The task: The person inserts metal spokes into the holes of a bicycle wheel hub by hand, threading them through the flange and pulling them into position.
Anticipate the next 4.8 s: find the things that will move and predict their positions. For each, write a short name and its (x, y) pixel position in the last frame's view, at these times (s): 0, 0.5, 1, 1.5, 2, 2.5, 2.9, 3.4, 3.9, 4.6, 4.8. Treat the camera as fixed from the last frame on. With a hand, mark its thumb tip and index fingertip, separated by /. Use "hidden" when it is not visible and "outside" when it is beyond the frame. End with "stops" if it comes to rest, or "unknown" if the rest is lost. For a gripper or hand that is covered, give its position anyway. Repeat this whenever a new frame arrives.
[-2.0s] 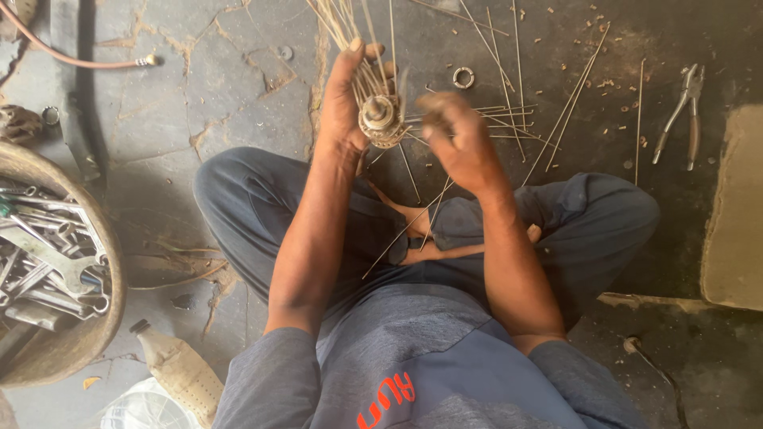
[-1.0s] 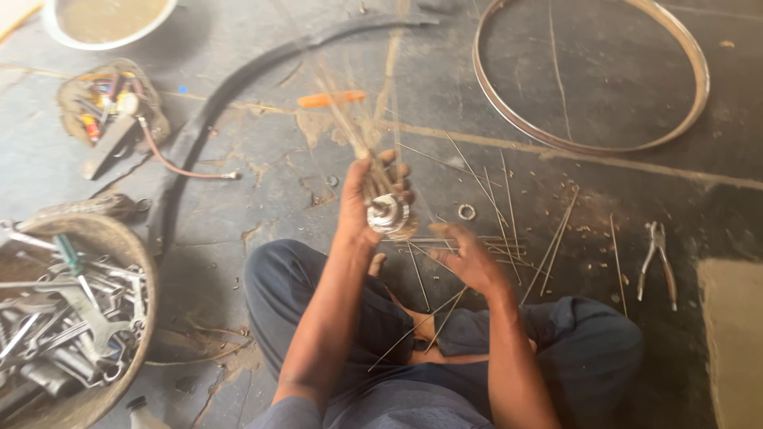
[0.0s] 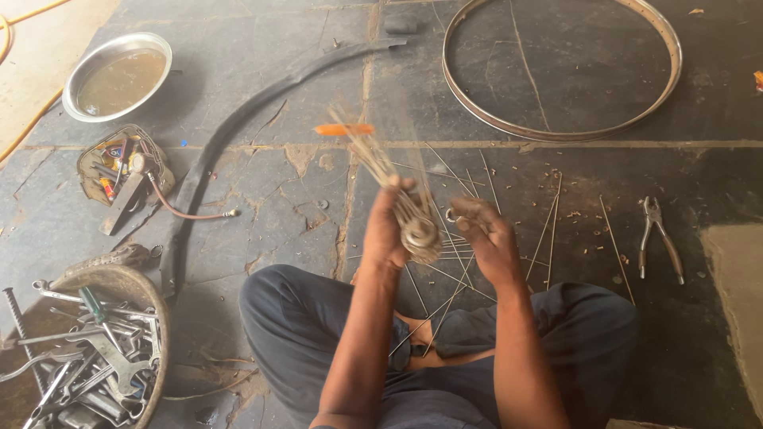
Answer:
bicycle wheel hub with spokes: (418, 235) (444, 245) (433, 244) (435, 251) (434, 246) (433, 245) (418, 227) (416, 225) (439, 203) (409, 194) (411, 196)
long metal spoke: (360, 138) (518, 192) (532, 215) (531, 180) (532, 167) (521, 152) (500, 134) (450, 110) (465, 153) hidden hidden
left hand: (393, 180)/(413, 184) (425, 189)/(427, 192) (417, 190)/(423, 194) (420, 197)/(422, 201) (420, 197)/(427, 200) (420, 194)/(435, 203) (398, 188)/(417, 193) (391, 189)/(423, 191) (413, 187)/(445, 188) (427, 200)/(424, 169) (433, 209)/(419, 170)
right hand: (461, 222)/(459, 203) (474, 226)/(466, 218) (468, 227)/(463, 228) (462, 221)/(469, 227) (476, 213)/(471, 213) (466, 219)/(460, 223) (477, 210)/(478, 210) (428, 233)/(428, 219) (454, 212)/(457, 199) (445, 220)/(448, 212) (426, 222)/(434, 214)

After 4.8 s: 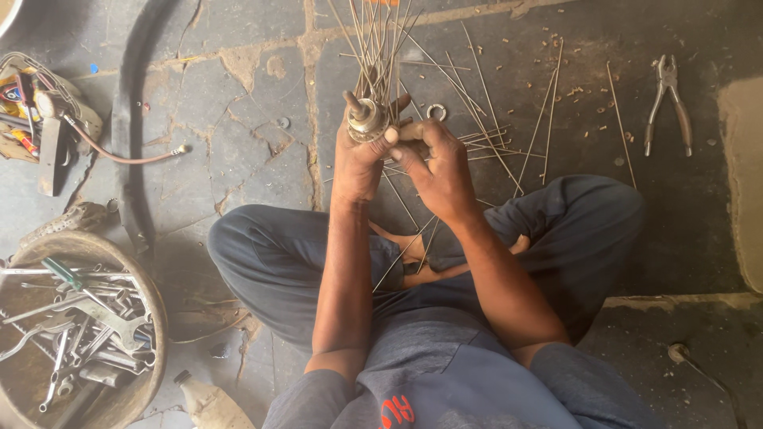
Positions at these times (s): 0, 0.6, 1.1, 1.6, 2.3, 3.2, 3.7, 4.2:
bicycle wheel hub with spokes: (367, 120) (385, 133) (392, 149) (392, 141) (389, 143) (359, 140) (310, 140) (348, 136)
long metal spoke: hidden hidden hidden (591, 109) (401, 4) outside outside hidden
left hand: (396, 134)/(374, 82) (411, 150)/(390, 91) (416, 172)/(413, 112) (413, 168)/(404, 116) (403, 163)/(396, 125) (367, 156)/(359, 107) (321, 156)/(317, 112) (361, 159)/(350, 105)
right hand: (391, 151)/(398, 140) (412, 155)/(415, 156) (471, 113)/(454, 103) (515, 126)/(511, 110) (415, 150)/(424, 114) (403, 163)/(408, 144) (385, 205)/(388, 196) (423, 160)/(424, 140)

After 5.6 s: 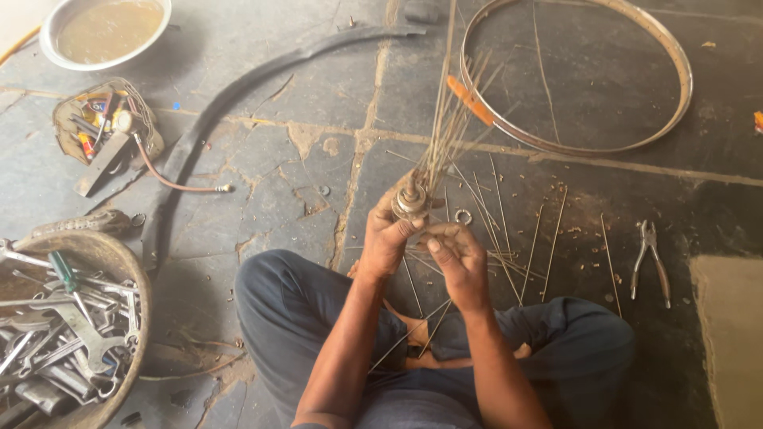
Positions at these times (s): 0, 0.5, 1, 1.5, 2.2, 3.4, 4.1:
bicycle wheel hub with spokes: (410, 200) (403, 196) (425, 205) (424, 202) (470, 239) (453, 222) (447, 199)
long metal spoke: (446, 72) (427, 73) (473, 78) (476, 84) (599, 209) (581, 174) (540, 117)
left hand: (422, 220)/(418, 174) (415, 216)/(412, 170) (436, 226)/(432, 181) (430, 223)/(427, 184) (470, 259)/(477, 226) (453, 241)/(456, 210) (448, 215)/(446, 190)
right hand: (434, 238)/(431, 230) (446, 240)/(442, 241) (432, 238)/(433, 235) (433, 244)/(430, 237) (527, 224)/(531, 205) (494, 218)/(488, 211) (471, 214)/(476, 214)

